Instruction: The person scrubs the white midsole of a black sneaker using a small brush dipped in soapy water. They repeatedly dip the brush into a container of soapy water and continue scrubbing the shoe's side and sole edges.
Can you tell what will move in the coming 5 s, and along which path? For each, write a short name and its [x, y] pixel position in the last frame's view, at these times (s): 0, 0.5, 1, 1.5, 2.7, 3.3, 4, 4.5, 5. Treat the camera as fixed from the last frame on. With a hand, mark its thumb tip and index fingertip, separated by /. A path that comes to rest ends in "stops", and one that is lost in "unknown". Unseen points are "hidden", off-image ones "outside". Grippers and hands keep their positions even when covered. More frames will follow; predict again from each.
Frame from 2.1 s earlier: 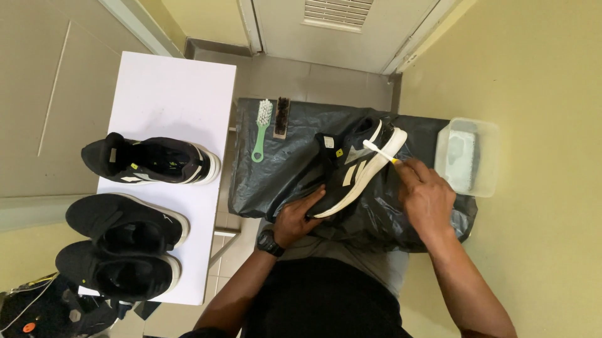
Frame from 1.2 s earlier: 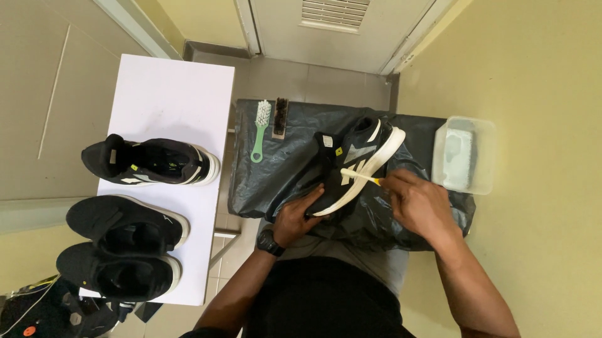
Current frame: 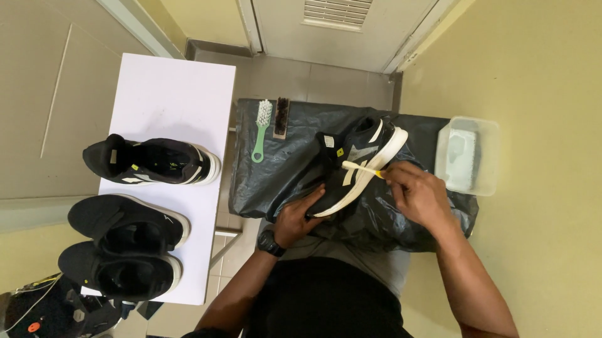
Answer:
white and yellow toothbrush: [369, 171] [399, 141] [365, 184] [389, 162] [391, 157] [393, 144] [375, 165] [397, 135] [366, 167]
right hand: [392, 180]/[386, 183] [420, 157]/[412, 156] [386, 197]/[378, 199] [407, 179]/[400, 180] [408, 176]/[403, 175] [408, 164]/[402, 161] [392, 180]/[386, 179] [415, 151]/[406, 148] [385, 182]/[376, 182]

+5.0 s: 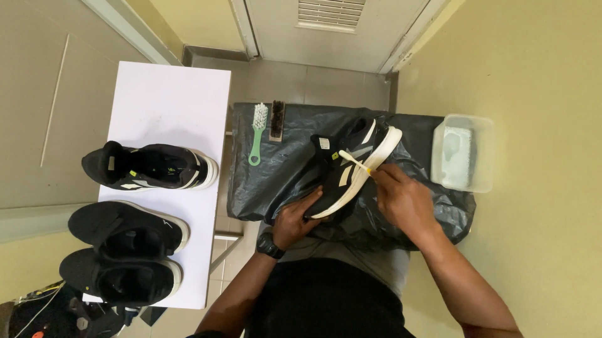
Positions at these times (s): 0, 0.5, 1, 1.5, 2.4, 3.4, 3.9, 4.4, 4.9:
white and yellow toothbrush: [361, 166] [376, 148] [379, 146] [361, 169] [390, 141] [389, 142] [391, 141] [360, 180] [468, 159]
right hand: [381, 180]/[372, 181] [395, 161]/[387, 159] [398, 163]/[389, 159] [378, 181]/[374, 181] [407, 159]/[401, 157] [406, 159]/[400, 159] [406, 159]/[400, 157] [379, 193]/[370, 192] [478, 181]/[474, 171]

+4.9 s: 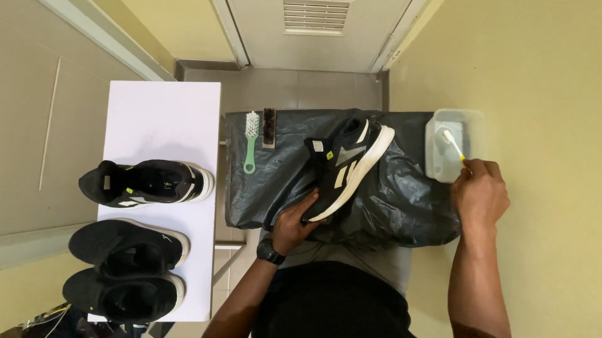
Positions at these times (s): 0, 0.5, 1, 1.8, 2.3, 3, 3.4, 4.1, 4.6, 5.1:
white and yellow toothbrush: [459, 152] [451, 153] [472, 174] [459, 186] [384, 191] [361, 191] [384, 156] [346, 202] [361, 194] [386, 162]
right hand: [469, 173]/[466, 163] [463, 168]/[456, 162] [478, 201]/[478, 183] [463, 211]/[462, 199] [392, 205]/[390, 199] [376, 206]/[368, 204] [396, 174]/[389, 169] [367, 219]/[358, 218] [378, 209]/[369, 209] [401, 178]/[395, 175]

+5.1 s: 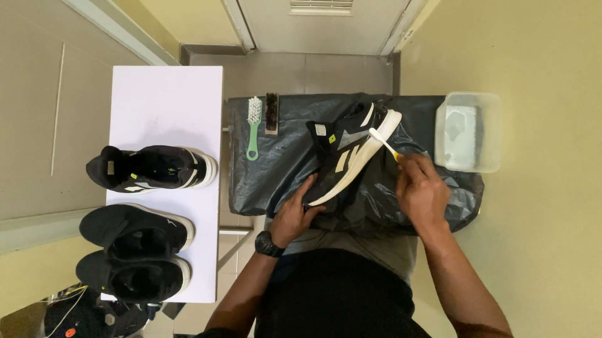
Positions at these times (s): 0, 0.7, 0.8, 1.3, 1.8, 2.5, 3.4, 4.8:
black sneaker with white sole and stripes: [350, 153] [366, 154] [370, 155] [373, 157] stops
white and yellow toothbrush: [389, 148] [364, 207] [362, 213] [398, 187] [387, 202] [368, 214] [398, 180] [386, 198]
left hand: [323, 207]/[312, 174] [339, 206]/[337, 177] [343, 206]/[341, 177] [345, 210]/[344, 178] [353, 209]/[344, 177] [354, 208]/[345, 176] [349, 209]/[344, 180] [343, 208]/[342, 180]
right hand: [404, 165]/[398, 162] [382, 222]/[378, 219] [377, 229]/[376, 223] [410, 203]/[405, 202] [400, 221]/[398, 217] [387, 229]/[384, 225] [410, 197]/[405, 197] [411, 222]/[402, 216]

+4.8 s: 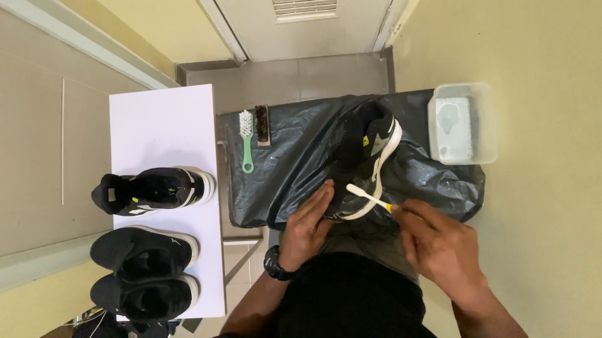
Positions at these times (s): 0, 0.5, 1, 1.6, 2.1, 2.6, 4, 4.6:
black sneaker with white sole and stripes: [365, 162] [362, 161] [356, 162] [351, 164] [353, 164] [358, 168] [346, 169] [346, 171]
white and yellow toothbrush: [377, 201] [371, 200] [377, 180] [386, 145] [369, 191] [380, 151] [371, 162] [347, 220]
left hand: [337, 214]/[332, 186] [335, 214]/[332, 188] [328, 214]/[327, 193] [322, 216]/[322, 199] [322, 218]/[322, 203] [328, 223]/[331, 210] [318, 222]/[317, 209] [339, 227]/[317, 191]
right hand: [405, 223]/[395, 217] [397, 217]/[390, 219] [399, 192]/[391, 196] [402, 159]/[396, 162] [386, 202]/[380, 208] [398, 162]/[390, 164] [383, 179]/[379, 176] [364, 233]/[358, 226]

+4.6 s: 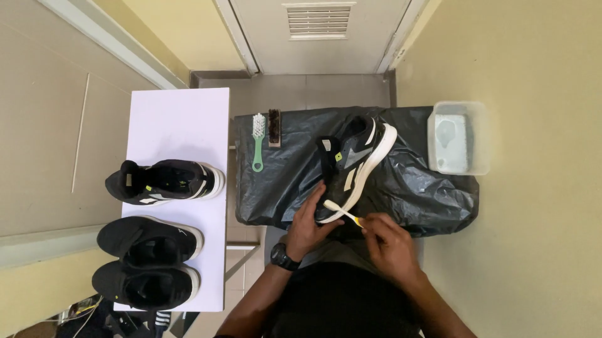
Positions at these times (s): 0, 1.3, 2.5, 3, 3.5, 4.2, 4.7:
white and yellow toothbrush: [350, 216] [363, 189] [376, 178] [354, 217] [351, 220] [360, 214] [354, 214]
left hand: [342, 223]/[324, 186] [343, 216]/[327, 184] [336, 211]/[327, 188] [336, 212]/[326, 187] [338, 213]/[326, 187] [338, 212]/[330, 187] [349, 217]/[329, 185]
right hand: [366, 228]/[360, 222] [376, 203]/[371, 205] [386, 195]/[379, 192] [370, 231]/[363, 225] [368, 235]/[361, 227] [374, 229]/[367, 227] [369, 225]/[364, 226]

